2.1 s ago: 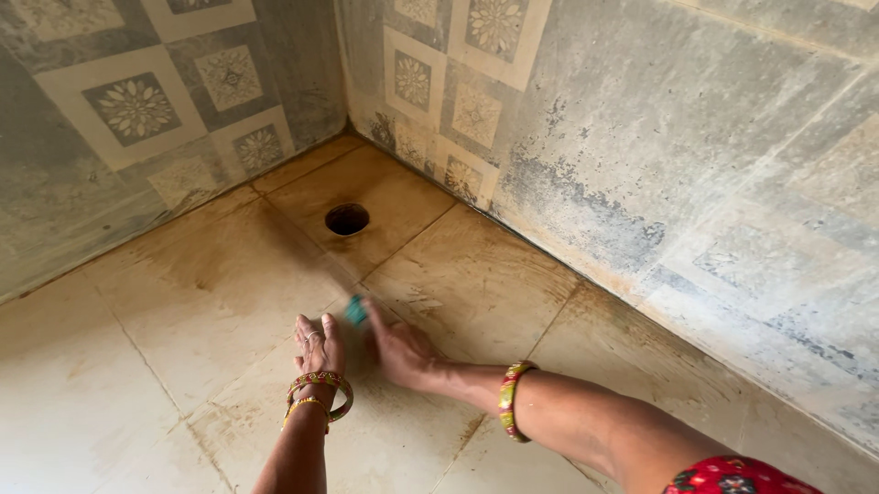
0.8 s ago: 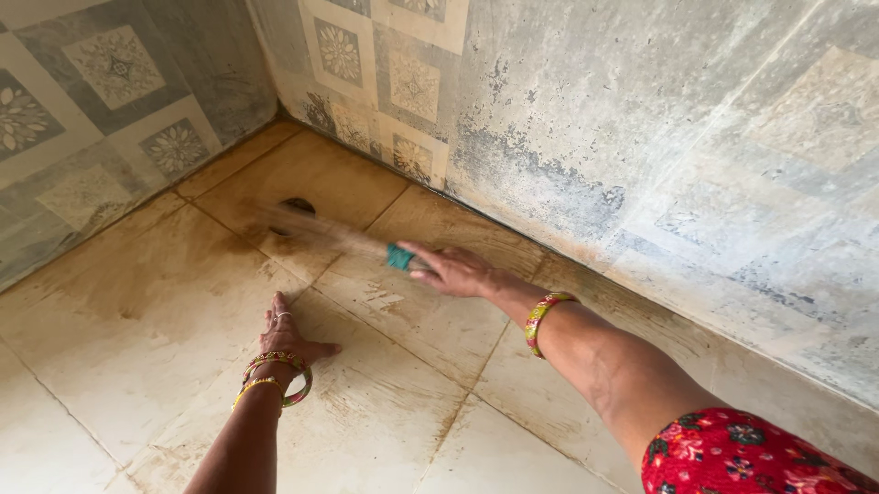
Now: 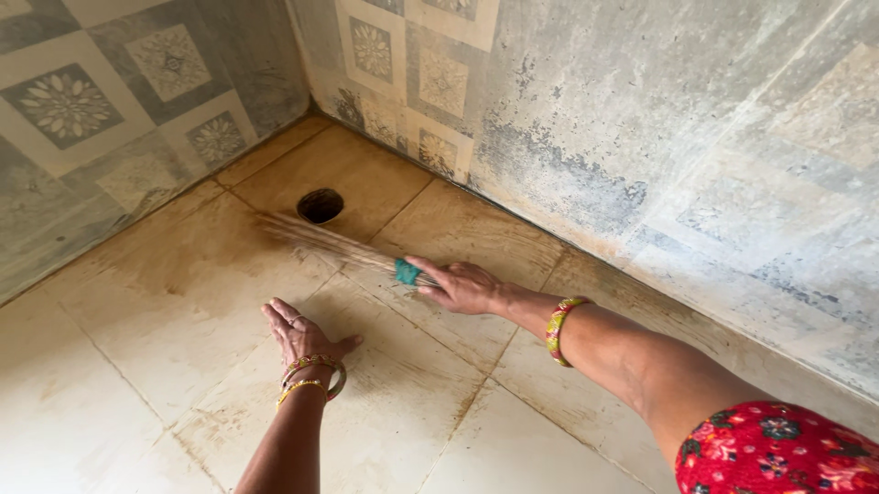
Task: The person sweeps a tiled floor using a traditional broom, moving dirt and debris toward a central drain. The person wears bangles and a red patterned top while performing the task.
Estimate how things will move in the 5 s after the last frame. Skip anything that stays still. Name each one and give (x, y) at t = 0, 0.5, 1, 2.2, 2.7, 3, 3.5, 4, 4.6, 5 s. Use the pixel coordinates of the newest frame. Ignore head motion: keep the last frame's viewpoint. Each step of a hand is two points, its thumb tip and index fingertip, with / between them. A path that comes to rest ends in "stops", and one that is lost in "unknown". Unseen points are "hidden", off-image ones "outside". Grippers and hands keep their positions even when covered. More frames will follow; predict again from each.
stick broom with teal binding: (357, 252) (345, 285) (329, 286) (252, 286) (282, 276) (245, 295) (260, 282) (265, 331) (315, 315) (308, 334)
left hand: (361, 341)/(272, 301) (359, 348)/(268, 307) (358, 362)/(278, 309) (324, 375)/(265, 330) (311, 371)/(265, 329) (318, 334)/(273, 305) (329, 337)/(287, 313) (314, 356)/(298, 330) (319, 370)/(312, 346) (320, 347)/(297, 327)
right hand: (424, 295)/(410, 255) (426, 319)/(409, 280) (402, 334)/(396, 294) (301, 345)/(315, 310) (323, 329)/(343, 293) (304, 342)/(304, 304) (308, 327)/(322, 294) (338, 365)/(332, 333) (391, 369)/(382, 330) (394, 380)/(385, 339)

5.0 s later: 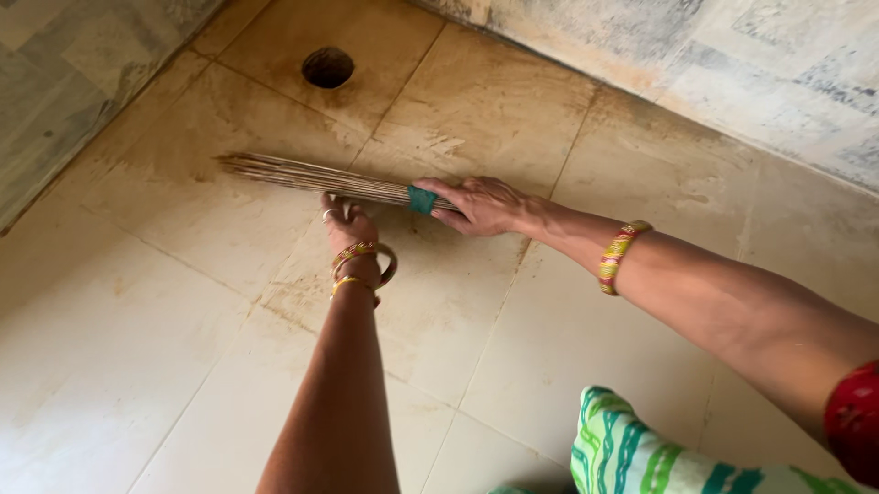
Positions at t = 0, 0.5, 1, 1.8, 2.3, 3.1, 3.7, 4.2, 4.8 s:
stick broom with teal binding: (350, 185) (327, 180) (285, 151) (267, 129) (320, 117) (289, 198) (381, 158) (477, 92) (422, 102)
left hand: (353, 208)/(324, 192) (338, 217)/(313, 202) (282, 219)/(264, 208) (273, 186)/(260, 182) (301, 214)/(283, 192) (327, 201)/(296, 177) (370, 191)/(329, 170) (392, 181)/(346, 164) (337, 184)/(295, 181)
right hand: (443, 218)/(425, 183) (409, 226)/(393, 180) (349, 214)/(344, 177) (320, 199)/(319, 159) (341, 175)/(351, 132) (377, 253)/(365, 206) (447, 210)/(439, 166) (485, 155)/(503, 121) (433, 156)/(454, 117)

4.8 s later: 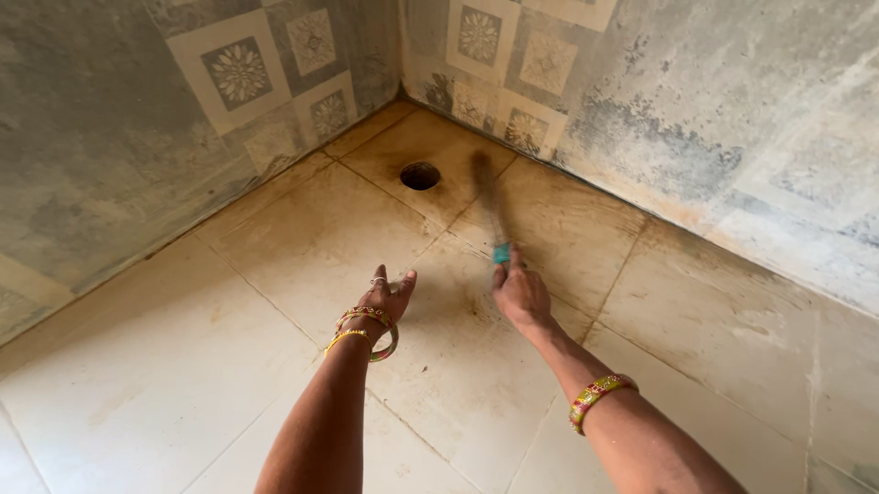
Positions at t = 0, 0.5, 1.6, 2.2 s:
stick broom with teal binding: (493, 218) (385, 228) (482, 178) (452, 196)
left hand: (413, 273)/(377, 267) (363, 257)/(345, 266) (382, 235)/(368, 246) (393, 247)/(378, 260)
right hand: (496, 261)/(517, 233) (425, 285)/(429, 250) (508, 221)/(514, 190) (482, 248)/(485, 211)

